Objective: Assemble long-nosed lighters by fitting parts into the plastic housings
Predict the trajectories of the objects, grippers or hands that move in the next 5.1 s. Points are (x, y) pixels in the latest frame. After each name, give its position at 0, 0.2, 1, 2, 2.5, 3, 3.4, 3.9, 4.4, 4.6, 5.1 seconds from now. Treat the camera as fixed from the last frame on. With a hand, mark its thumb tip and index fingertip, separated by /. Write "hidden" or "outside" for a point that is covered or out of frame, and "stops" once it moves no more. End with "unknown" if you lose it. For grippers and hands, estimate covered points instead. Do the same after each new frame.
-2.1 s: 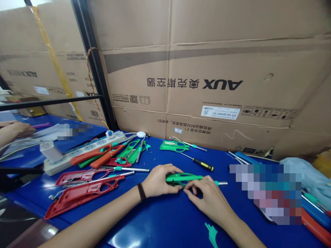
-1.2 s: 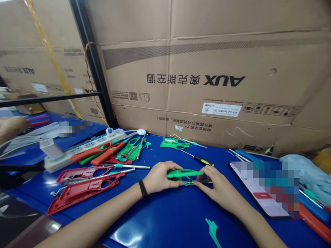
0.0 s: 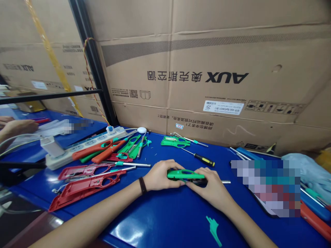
left hand: (183, 185)/(185, 172) (182, 183)/(186, 173) (182, 183)/(185, 173) (178, 182)/(184, 174) (177, 182)/(185, 174) (178, 184)/(185, 175) (178, 183)/(184, 175) (180, 185)/(184, 176) (179, 186)/(184, 177) stops
right hand: (187, 181)/(191, 182) (186, 181)/(192, 182) (189, 181)/(195, 185) (195, 185)/(192, 186) (191, 187)/(184, 185) (192, 188)/(185, 187) (191, 186)/(189, 188) (189, 184)/(187, 186) (190, 185)/(187, 187) (189, 187)/(185, 188) (188, 189)/(182, 188)

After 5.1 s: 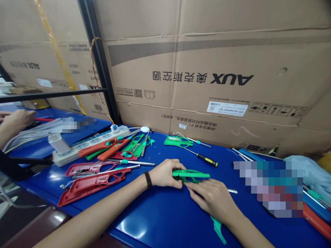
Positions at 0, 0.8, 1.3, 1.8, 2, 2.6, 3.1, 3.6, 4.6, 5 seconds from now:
right hand: (192, 187)/(186, 186) (204, 184)/(204, 184) (205, 182)/(201, 183) (203, 183)/(200, 183) (203, 182)/(199, 181) (201, 182)/(197, 181) (198, 183)/(191, 181) (198, 182)/(197, 186) (199, 183)/(192, 181) (201, 181)/(200, 183)

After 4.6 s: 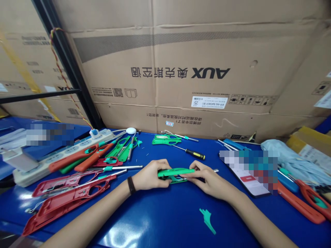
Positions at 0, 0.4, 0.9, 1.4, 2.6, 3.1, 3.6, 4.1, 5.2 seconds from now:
green lighter housing cover: (175, 172) (175, 172) (176, 175) (167, 159) (163, 160) stops
green lighter body with metal nozzle: (177, 180) (177, 180) (179, 179) (167, 178) (174, 176) (174, 178) stops
left hand: (170, 183)/(173, 179) (170, 182)/(172, 179) (175, 183)/(173, 180) (170, 165)/(164, 162) (183, 179)/(182, 178) (184, 185)/(181, 181) (185, 186)/(182, 181) (185, 188)/(182, 181) (182, 185)/(184, 181)
right hand: (188, 179)/(181, 178) (189, 177)/(189, 179) (189, 176)/(189, 177) (188, 178)/(186, 178) (187, 179)/(185, 179) (188, 180)/(184, 180) (189, 181)/(185, 181) (189, 181)/(184, 180) (190, 179)/(188, 179)

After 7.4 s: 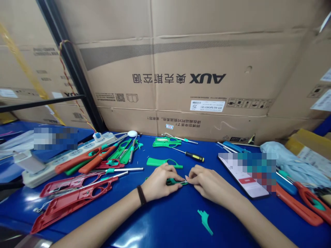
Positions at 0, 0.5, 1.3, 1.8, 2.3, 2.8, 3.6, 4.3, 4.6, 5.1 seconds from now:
green lighter housing cover: (163, 163) (163, 163) (163, 163) (163, 163) (163, 163) (163, 163) (165, 164) (166, 168) (164, 164) (165, 153)
green lighter body with metal nozzle: (174, 182) (174, 181) (174, 181) (173, 179) (173, 181) (174, 181) (167, 181) stops
left hand: (182, 186)/(185, 182) (181, 187)/(183, 181) (180, 185)/(184, 181) (180, 184)/(183, 181) (180, 184)/(183, 180) (179, 186)/(184, 181) (159, 169)/(163, 159) (162, 174)/(159, 167) (157, 171)/(158, 164) (157, 159)/(156, 158)
right hand: (193, 181)/(188, 186) (192, 184)/(186, 180) (192, 177)/(187, 180) (190, 179)/(184, 179) (193, 179)/(188, 183) (192, 185)/(182, 179) (190, 181)/(183, 178) (193, 175)/(186, 171) (193, 175)/(186, 172) (195, 171)/(188, 170)

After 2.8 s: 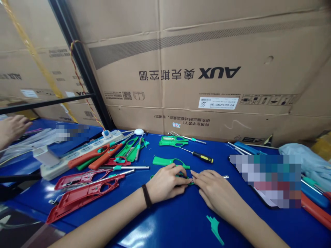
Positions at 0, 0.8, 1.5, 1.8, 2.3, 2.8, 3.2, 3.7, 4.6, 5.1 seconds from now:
green lighter housing cover: (170, 163) (172, 163) (172, 167) (170, 163) (171, 152) (174, 153) (171, 165) (174, 176) (172, 179) (173, 179)
green lighter body with metal nozzle: (181, 181) (173, 181) (173, 181) (174, 182) (175, 182) (175, 181) (175, 181) (180, 182) (175, 183) (176, 183)
left hand: (186, 187)/(192, 183) (165, 168)/(169, 158) (169, 174)/(165, 166) (164, 170)/(164, 163) (163, 158)/(162, 157) (170, 160)/(174, 153) (171, 173)/(167, 171) (176, 184)/(172, 173) (172, 188)/(173, 174) (174, 193)/(173, 175)
right hand: (200, 187)/(189, 180) (198, 183)/(190, 179) (201, 177)/(194, 172) (202, 176)/(194, 172) (203, 173)/(196, 170) (203, 174)/(196, 172) (201, 173)/(196, 162) (196, 173)/(192, 173) (194, 180)/(191, 176) (194, 179)/(192, 179)

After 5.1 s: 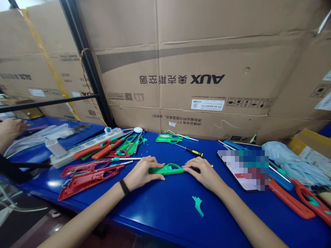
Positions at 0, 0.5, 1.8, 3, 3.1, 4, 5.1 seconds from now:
green lighter housing cover: (167, 169) (168, 169) (176, 172) (175, 169) stops
green lighter body with metal nozzle: (169, 172) (170, 172) (177, 174) (177, 173) stops
left hand: (166, 179)/(166, 166) (164, 176)/(168, 166) (175, 177)/(174, 169) (174, 174)/(177, 167) (174, 174)/(177, 166) (176, 174)/(174, 170) (170, 175)/(172, 168)
right hand: (185, 169)/(182, 169) (184, 171)/(182, 169) (180, 175)/(177, 168) (188, 176)/(183, 167) stops

